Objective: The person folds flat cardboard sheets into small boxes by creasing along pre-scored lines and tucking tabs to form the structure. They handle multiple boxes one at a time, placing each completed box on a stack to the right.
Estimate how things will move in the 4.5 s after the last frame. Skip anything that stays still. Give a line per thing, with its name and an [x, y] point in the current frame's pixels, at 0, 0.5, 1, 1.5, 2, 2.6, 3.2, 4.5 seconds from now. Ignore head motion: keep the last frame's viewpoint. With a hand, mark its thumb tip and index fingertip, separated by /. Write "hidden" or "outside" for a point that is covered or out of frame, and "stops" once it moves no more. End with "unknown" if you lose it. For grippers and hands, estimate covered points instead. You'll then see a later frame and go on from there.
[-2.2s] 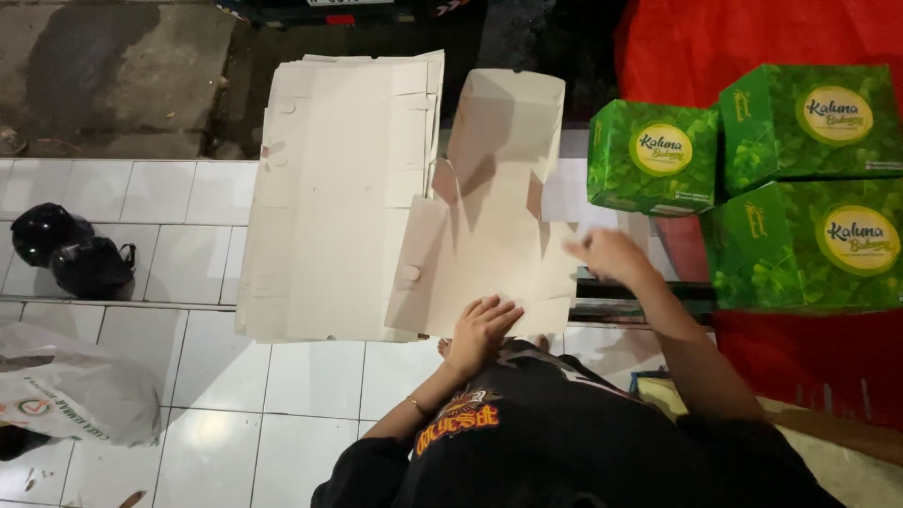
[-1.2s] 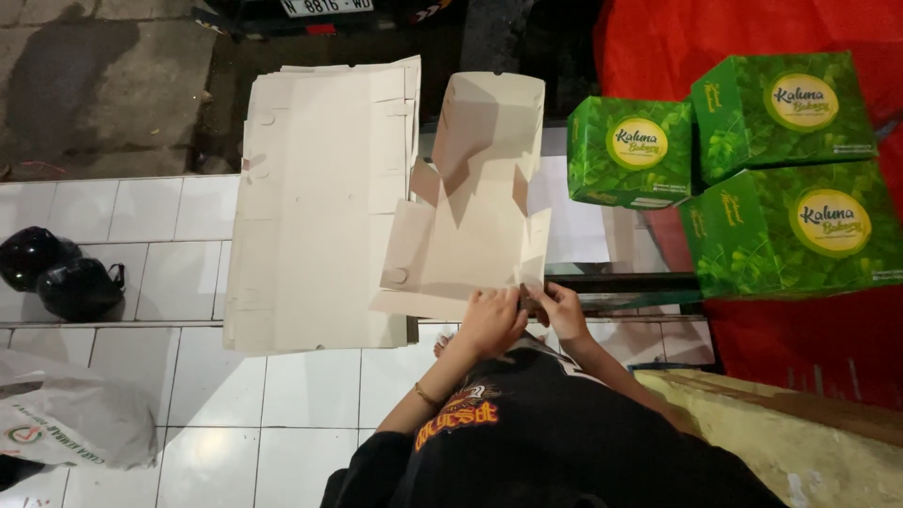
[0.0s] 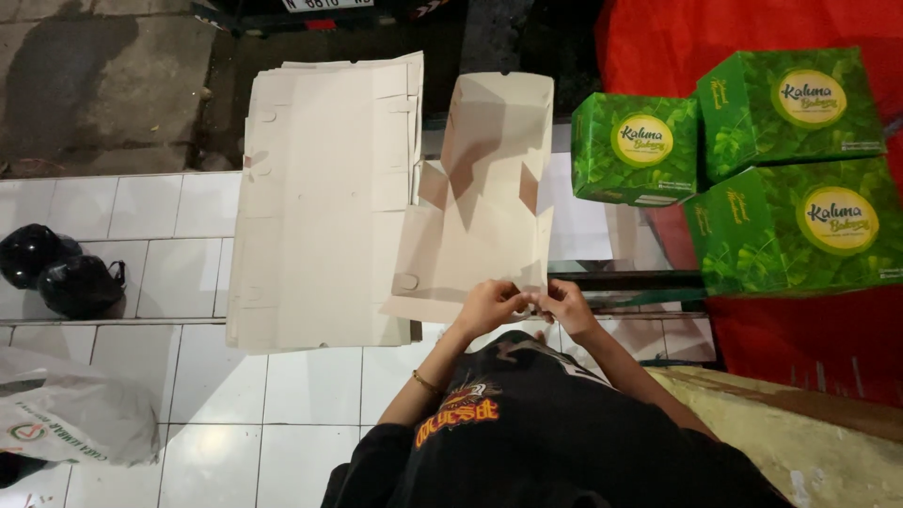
green Kaluna Bakery cardboard box: [487, 200] [481, 191] [473, 185] [500, 181] stops
left hand: [527, 296]/[519, 303] [537, 275]/[521, 283] [542, 255]/[533, 272] [437, 242]/[415, 230] [474, 295]/[462, 305] [470, 281]/[478, 285] [485, 280]/[486, 293] [484, 282]/[490, 286]
right hand: [533, 295]/[530, 298] [543, 285]/[533, 287] [547, 261]/[547, 273] [581, 241]/[593, 237] [502, 316]/[500, 297] [512, 290]/[525, 291] [496, 287]/[500, 284] [493, 291]/[498, 287]

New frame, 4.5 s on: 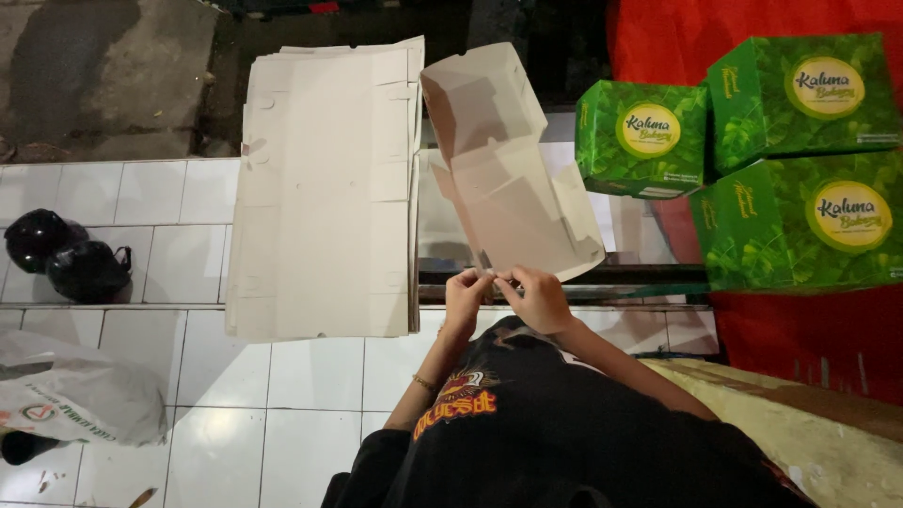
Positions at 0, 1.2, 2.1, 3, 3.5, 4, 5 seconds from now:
green Kaluna Bakery cardboard box: [505, 169] [503, 167] [507, 173] [511, 193] [524, 188] [528, 200] [536, 199]
left hand: [490, 272]/[495, 277] [492, 274]/[478, 283] [469, 222]/[434, 207] [469, 242]/[451, 222] [457, 226]/[455, 225] [460, 231]/[451, 247] [468, 228]/[455, 226]
right hand: [499, 282]/[504, 278] [494, 273]/[498, 268] [487, 288]/[493, 282] [467, 206]/[474, 198] [479, 241]/[484, 235] [478, 239]/[482, 234] [483, 230]/[488, 236]

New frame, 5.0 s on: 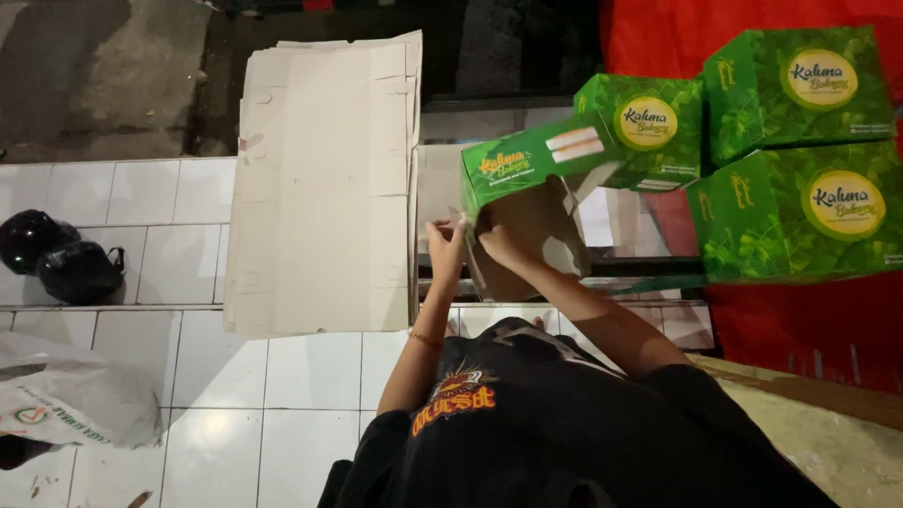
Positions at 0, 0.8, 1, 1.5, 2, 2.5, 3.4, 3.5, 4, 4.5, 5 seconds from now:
green Kaluna Bakery cardboard box: [531, 195] [528, 208] [523, 210] [523, 207] [524, 208] [529, 226] [544, 256] [546, 267] [532, 279] [522, 259] [510, 250]
left hand: [464, 224]/[450, 222] [460, 229]/[453, 228] [463, 226]/[453, 230] [448, 231]/[444, 225] [540, 227]/[539, 217] [576, 203]/[578, 190] [468, 261]/[470, 247] [465, 265]/[468, 252] [446, 282]/[448, 269] [461, 283]/[463, 271] [473, 288]/[476, 275]
right hand: [478, 227]/[484, 232] [472, 224]/[467, 219] [474, 226]/[471, 218] [535, 261]/[549, 264] [576, 219]/[580, 195] [567, 210]/[572, 202] [596, 245]/[592, 234] [596, 252]/[590, 242] [586, 257]/[574, 259] [569, 240]/[555, 234] [568, 229]/[550, 233]

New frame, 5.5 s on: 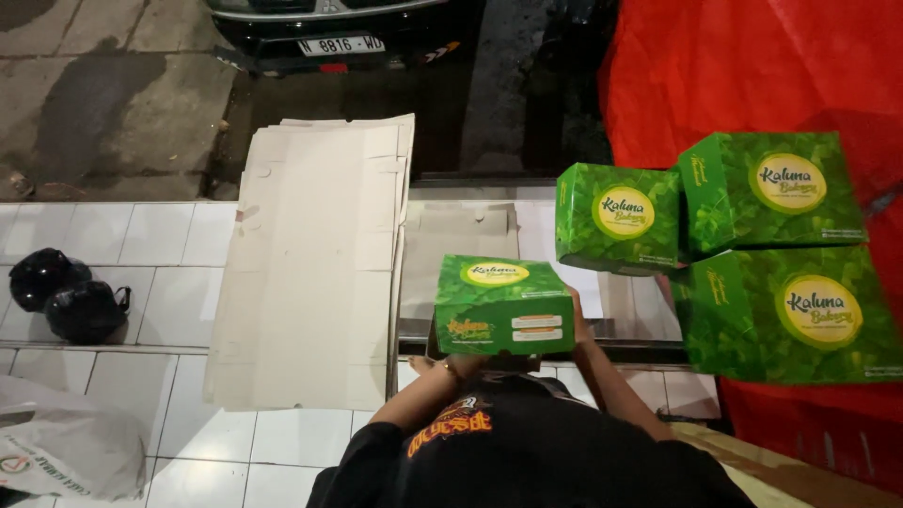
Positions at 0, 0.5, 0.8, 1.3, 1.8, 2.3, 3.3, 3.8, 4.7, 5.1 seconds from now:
green Kaluna Bakery cardboard box: [502, 308] [506, 303] [503, 302] [501, 303] [497, 304] [501, 308] [508, 289] [510, 282] [503, 309] [492, 312]
left hand: [536, 328]/[538, 318] [547, 336]/[550, 327] [541, 333]/[544, 327] [543, 340]/[548, 332] [515, 336]/[521, 329] [509, 339]/[512, 332] [530, 292]/[523, 282] [445, 321]/[409, 277] [428, 301]/[450, 265] [452, 324]/[435, 297]
right hand: [553, 288]/[540, 291] [551, 308]/[548, 302] [556, 302]/[547, 301] [563, 291]/[555, 295] [557, 289]/[550, 289] [546, 298]/[547, 292] [541, 290]/[552, 290] [547, 273]/[552, 266] [558, 291]/[550, 268] [542, 317]/[544, 295]

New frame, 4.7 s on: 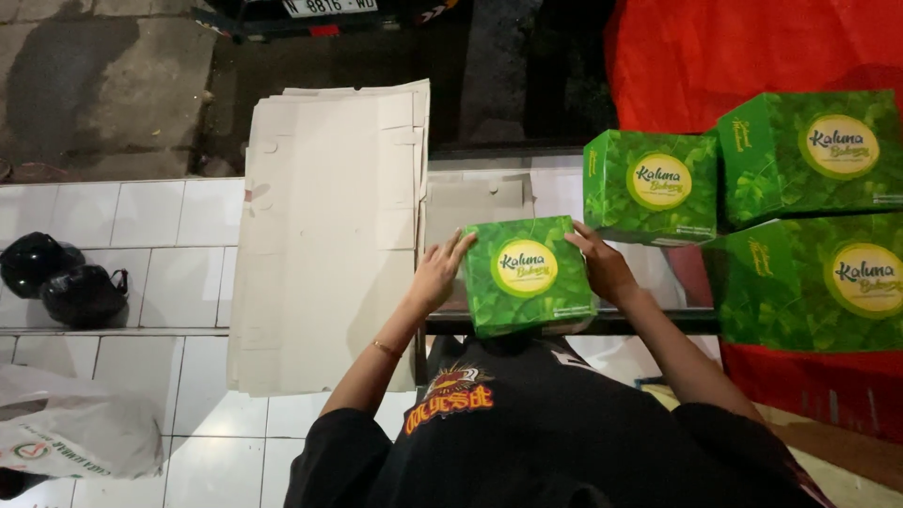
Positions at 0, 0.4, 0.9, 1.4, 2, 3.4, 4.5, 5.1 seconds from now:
green Kaluna Bakery cardboard box: [526, 277] [515, 277] [505, 257] [518, 259] [687, 199] [705, 182] [674, 190] [674, 190]
left hand: [448, 272]/[470, 233] [476, 294]/[455, 267] [477, 280]/[445, 253] [471, 287]/[447, 254] [610, 241]/[579, 190] [627, 214]/[601, 192] [407, 372]/[379, 312] [380, 418]/[368, 344]
right hand: [581, 257]/[574, 233] [568, 283]/[568, 261] [547, 267]/[558, 241] [558, 287]/[570, 256] [733, 246]/[742, 219] [861, 325]/outside [476, 299]/[471, 260] [474, 301]/[469, 265]

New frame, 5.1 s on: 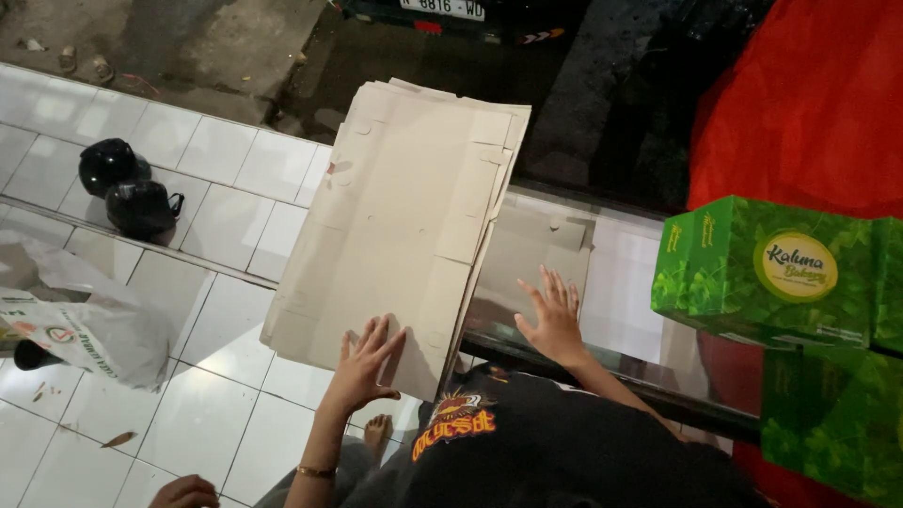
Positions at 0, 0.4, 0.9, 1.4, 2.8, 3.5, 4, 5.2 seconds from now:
flat cardboard box sheet, green on one side: [402, 236] [402, 228] [415, 218] [480, 248] [480, 240] [484, 239] [481, 225] [291, 150]
flat cardboard box sheet, green on one side: hidden hidden hidden hidden hidden [537, 359] [561, 337] [459, 267]
left hand: [398, 404]/[407, 329] [411, 336]/[393, 340] [446, 284]/[427, 286] [579, 342]/[573, 332] [547, 323]/[542, 324] [553, 334]/[548, 336] [534, 263]/[527, 271] [135, 166]/[148, 165]
right hand: [518, 318]/[522, 282] [518, 317]/[522, 280] [526, 305]/[528, 280] [575, 311]/[577, 286] [638, 278]/[623, 268] [592, 324]/[647, 273] [615, 323]/[665, 280] [515, 379]/[505, 370]

